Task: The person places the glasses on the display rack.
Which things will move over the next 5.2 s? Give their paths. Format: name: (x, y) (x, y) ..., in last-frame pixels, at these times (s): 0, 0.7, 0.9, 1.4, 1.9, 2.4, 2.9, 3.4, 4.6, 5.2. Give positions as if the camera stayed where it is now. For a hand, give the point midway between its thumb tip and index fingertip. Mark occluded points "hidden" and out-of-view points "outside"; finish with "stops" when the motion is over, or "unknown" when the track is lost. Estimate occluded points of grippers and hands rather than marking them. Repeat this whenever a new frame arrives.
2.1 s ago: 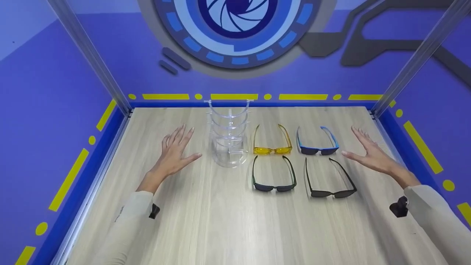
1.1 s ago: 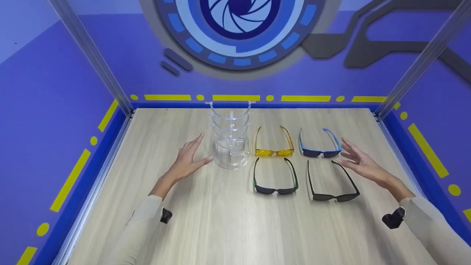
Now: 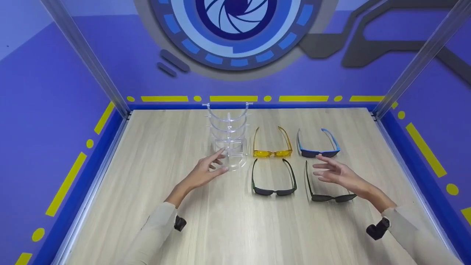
left hand: (228, 161) (242, 172) (246, 174) (251, 175) (255, 176) (255, 177) (256, 178) (254, 177) (249, 174) (248, 172)
right hand: (322, 167) (305, 176) (302, 177) (299, 179) (297, 179) (295, 181) (295, 184) (296, 182) (296, 177) (295, 175)

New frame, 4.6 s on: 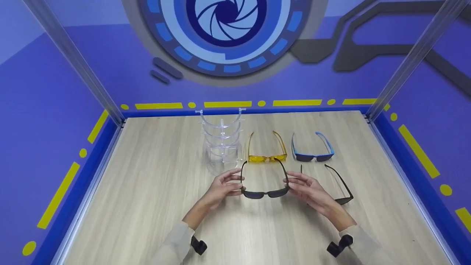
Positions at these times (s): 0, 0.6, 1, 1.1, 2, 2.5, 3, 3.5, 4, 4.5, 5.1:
green-framed dark sunglasses: (266, 193) (264, 191) (261, 190) (260, 190) (247, 189) (239, 186) (232, 179) (228, 173) (226, 168) (223, 160) (223, 158)
left hand: (244, 180) (242, 178) (239, 177) (238, 177) (226, 177) (219, 174) (212, 170) (210, 166) (207, 161) (206, 153) (206, 152)
right hand: (290, 182) (290, 180) (287, 179) (286, 179) (272, 177) (263, 175) (256, 169) (252, 164) (249, 159) (247, 155) (246, 154)

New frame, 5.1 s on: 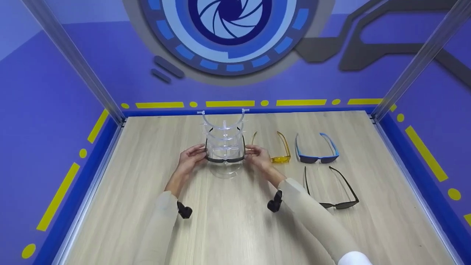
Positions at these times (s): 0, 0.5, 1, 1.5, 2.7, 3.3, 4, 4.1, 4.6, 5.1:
left hand: (208, 153) (208, 153) (203, 155) (199, 162) (234, 177) (259, 183) (289, 190) (292, 190) (306, 191) (310, 192)
right hand: (249, 155) (249, 157) (253, 157) (259, 161) (297, 170) (334, 168) (361, 178) (362, 181) (358, 191) (355, 193)

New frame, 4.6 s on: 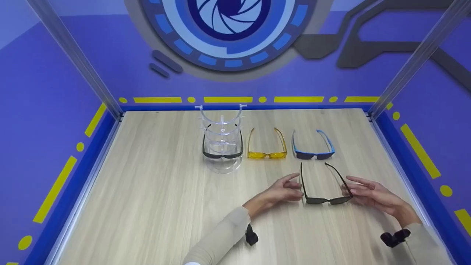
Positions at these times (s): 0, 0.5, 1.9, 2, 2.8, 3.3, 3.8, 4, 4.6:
black sunglasses: (328, 200) (327, 201) (323, 204) (321, 203) (305, 200) (293, 199) (280, 198) (277, 198) (268, 198)
left hand: (302, 186) (305, 187) (301, 187) (298, 186) (283, 184) (272, 184) (260, 183) (257, 183) (248, 184)
right hand: (352, 187) (350, 189) (347, 191) (345, 190) (330, 186) (318, 185) (306, 185) (304, 185) (295, 186)

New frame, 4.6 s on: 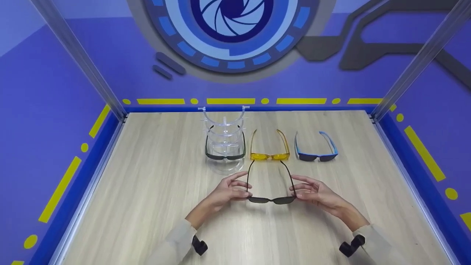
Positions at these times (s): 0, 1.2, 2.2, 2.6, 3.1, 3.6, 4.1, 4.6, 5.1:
black sunglasses: (271, 199) (254, 194) (242, 184) (238, 178) (235, 173) (231, 166) (229, 159) (227, 155) (226, 150)
left hand: (251, 185) (233, 180) (219, 172) (215, 167) (213, 163) (211, 158) (209, 154) (208, 149) (206, 144)
right hand: (298, 188) (280, 182) (268, 172) (264, 167) (261, 163) (257, 157) (255, 152) (253, 147) (251, 144)

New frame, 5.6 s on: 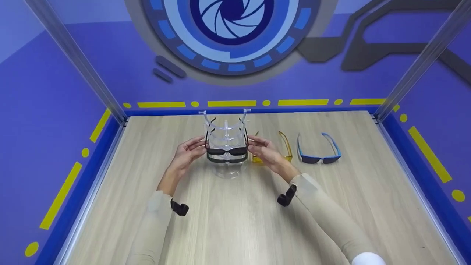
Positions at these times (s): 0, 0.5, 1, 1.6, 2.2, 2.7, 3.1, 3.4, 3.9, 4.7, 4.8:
yellow glasses: (272, 158) (272, 158) (272, 158) (272, 158) (272, 158) (272, 158) (272, 158) (272, 158) (272, 159) (274, 175) (274, 177)
left hand: (208, 147) (208, 148) (199, 151) (202, 167) (224, 178) (254, 175) (256, 171) (256, 168) (257, 169) (257, 182) (256, 183)
right hand: (251, 145) (252, 148) (261, 148) (285, 161) (299, 170) (302, 171) (299, 170) (295, 166) (294, 166) (299, 178) (299, 180)

